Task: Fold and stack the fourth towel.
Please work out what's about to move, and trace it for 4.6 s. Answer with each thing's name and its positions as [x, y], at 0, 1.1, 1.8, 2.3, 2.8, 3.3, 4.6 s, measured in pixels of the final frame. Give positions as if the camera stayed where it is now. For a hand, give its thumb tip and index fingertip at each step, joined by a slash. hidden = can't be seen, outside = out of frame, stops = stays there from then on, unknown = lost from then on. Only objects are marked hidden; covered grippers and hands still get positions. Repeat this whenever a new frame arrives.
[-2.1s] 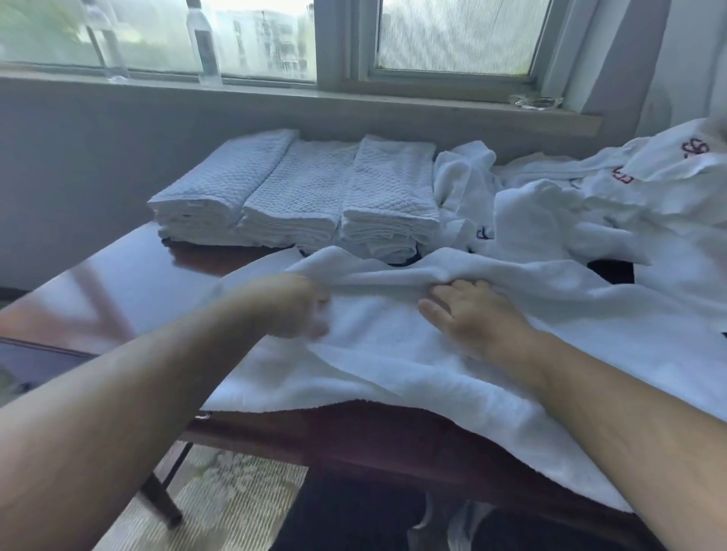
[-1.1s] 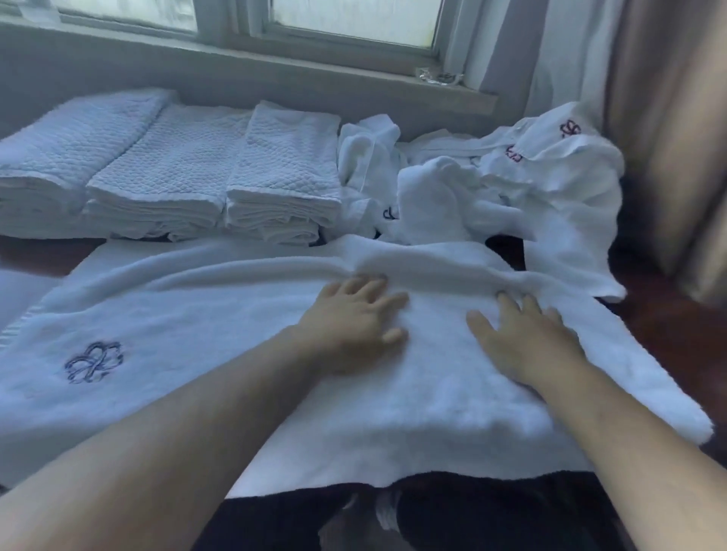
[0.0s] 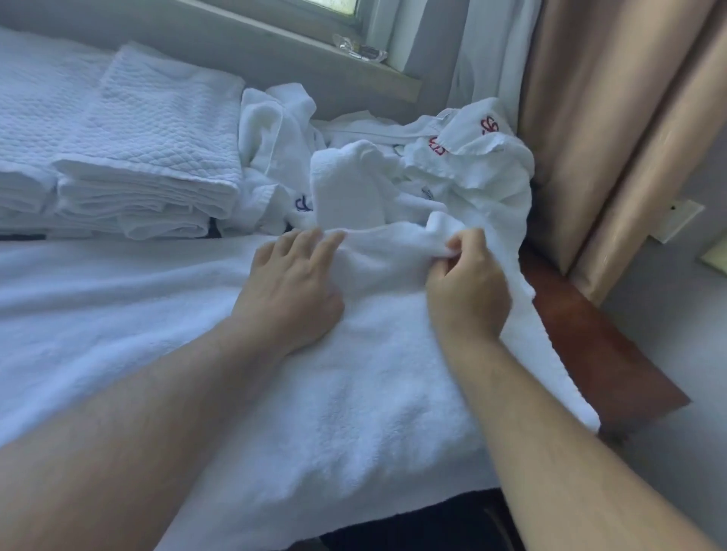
white towel with dark flower logo: [227, 375] [225, 359] [206, 407] [229, 430] [218, 422] [226, 435] [191, 430]
left hand: [337, 288]/[336, 225] [326, 278]/[327, 217] [335, 305]/[347, 290] [372, 360]/[384, 346] [352, 329]/[369, 329] [359, 364]/[368, 375] [349, 376]/[345, 331]
right hand: [449, 256]/[452, 246] [464, 251]/[448, 248] [467, 261]/[452, 257] [493, 292]/[480, 305] [514, 295]/[506, 318] [536, 324]/[557, 348] [425, 326]/[434, 299]

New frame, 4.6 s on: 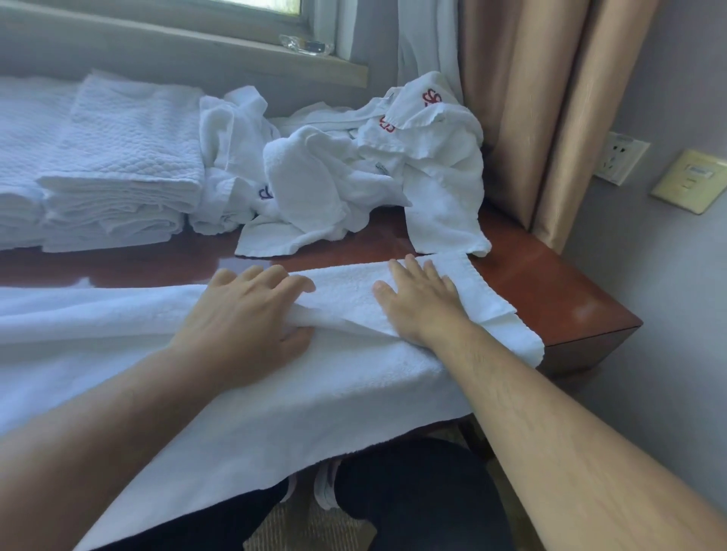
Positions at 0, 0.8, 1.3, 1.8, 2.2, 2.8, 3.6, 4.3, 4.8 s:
white towel with dark flower logo: [182, 386] [259, 359] [259, 350] [213, 374] [226, 375] [219, 379] [215, 358] [216, 376] [221, 368]
left hand: [307, 324]/[306, 292] [30, 284]/[30, 248] outside outside outside outside outside outside [37, 338]/[45, 292]
right hand: [383, 283]/[395, 261] [155, 283]/[193, 246] [131, 291]/[136, 248] [126, 305]/[122, 307] [91, 350]/[109, 323] [14, 390]/[84, 367] [38, 359]/[98, 318] [69, 350]/[86, 352] [191, 338]/[166, 313]

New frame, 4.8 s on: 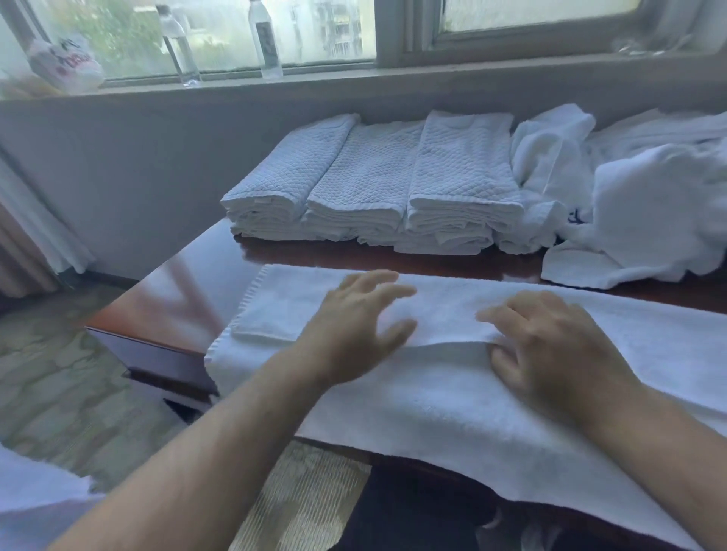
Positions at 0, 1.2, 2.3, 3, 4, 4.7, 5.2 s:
white towel with dark flower logo: [534, 392] [482, 379] [519, 397] [576, 412] [576, 352] [546, 370] [532, 350]
left hand: [412, 320]/[413, 286] [658, 383]/[642, 325] outside/[712, 413] outside outside/[726, 316] [481, 283]/[479, 295] [335, 344]/[350, 322]
right hand: [506, 352]/[490, 324] outside outside outside outside [564, 336]/[580, 335] [418, 526]/[413, 467]

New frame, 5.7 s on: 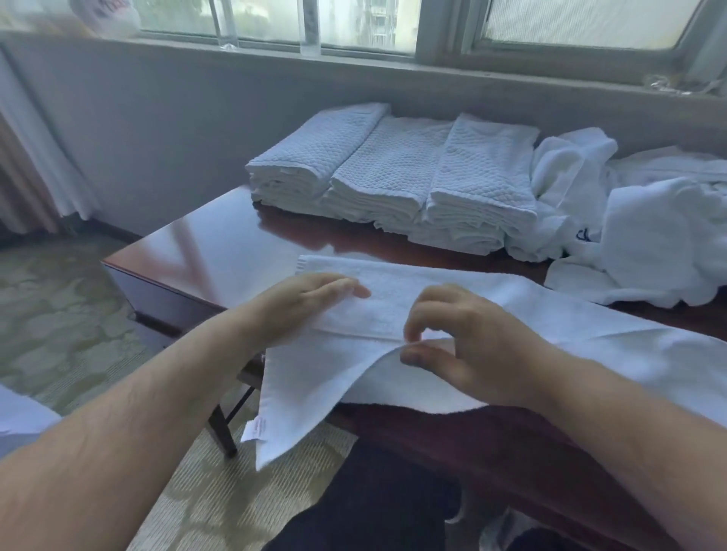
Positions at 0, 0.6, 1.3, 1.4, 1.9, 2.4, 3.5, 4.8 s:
white towel with dark flower logo: [540, 341] [520, 329] [514, 334] [512, 332] [509, 331] [507, 329] [525, 336] [524, 338]
left hand: [354, 286]/[369, 295] [333, 303]/[333, 293] [317, 263]/[288, 288] [325, 291]/[306, 281] [291, 284]/[269, 292] [367, 294]/[365, 271] [423, 285]/[426, 262] [494, 277]/[489, 275]
right hand: [398, 355]/[412, 351] [421, 265]/[435, 272] [415, 257]/[427, 255] [412, 258]/[424, 256] [407, 264]/[426, 262] [416, 271]/[442, 283] [525, 309]/[536, 284] [551, 293]/[582, 313]

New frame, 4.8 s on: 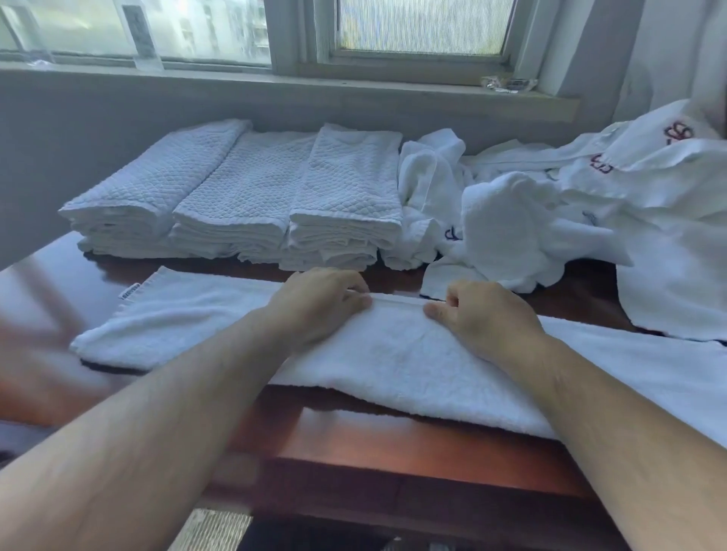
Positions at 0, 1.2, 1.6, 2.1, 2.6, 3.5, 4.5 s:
white towel with dark flower logo: [409, 352] [381, 347] [383, 348] [389, 342] [384, 344] [380, 365] [304, 340]
left hand: [369, 295]/[367, 292] [556, 341]/[541, 318] [550, 327]/[550, 330] [563, 336]/[566, 319] [567, 362]/[563, 324] [561, 385]/[558, 341] [251, 262]/[251, 260]
right hand: [425, 300]/[456, 315] [620, 339]/[627, 329] [638, 328]/[650, 345] [650, 345]/[651, 361] outside outside [310, 330]/[321, 319]

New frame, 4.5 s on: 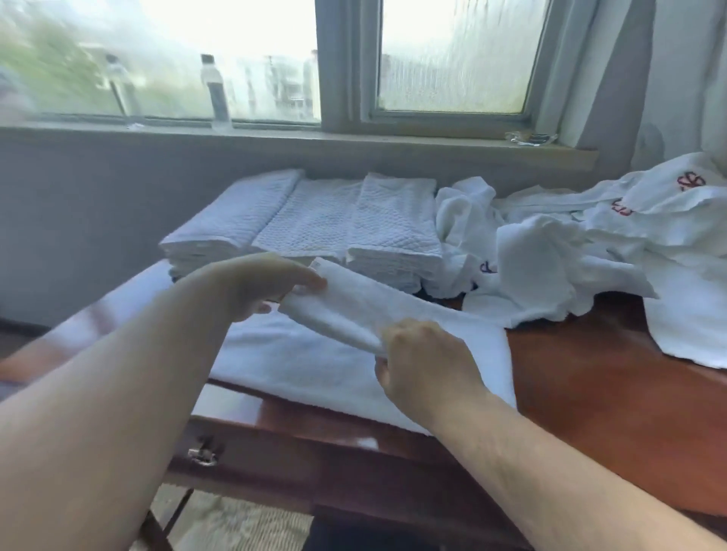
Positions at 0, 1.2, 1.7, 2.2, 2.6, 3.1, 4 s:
white towel with dark flower logo: [369, 352] [296, 342] [293, 355] [307, 357] [301, 362] [313, 316] [332, 337]
left hand: [325, 286]/[321, 285] [197, 295]/[182, 301] [240, 304]/[254, 287] [268, 326]/[267, 300] [272, 335]/[272, 307] [301, 356]/[327, 356] [294, 283]/[319, 281]
right hand: [376, 343]/[383, 335] [230, 343]/[232, 335] [303, 328]/[293, 330] [392, 328]/[395, 308] [394, 345]/[415, 293] [409, 232]/[380, 221] [398, 214]/[347, 244]

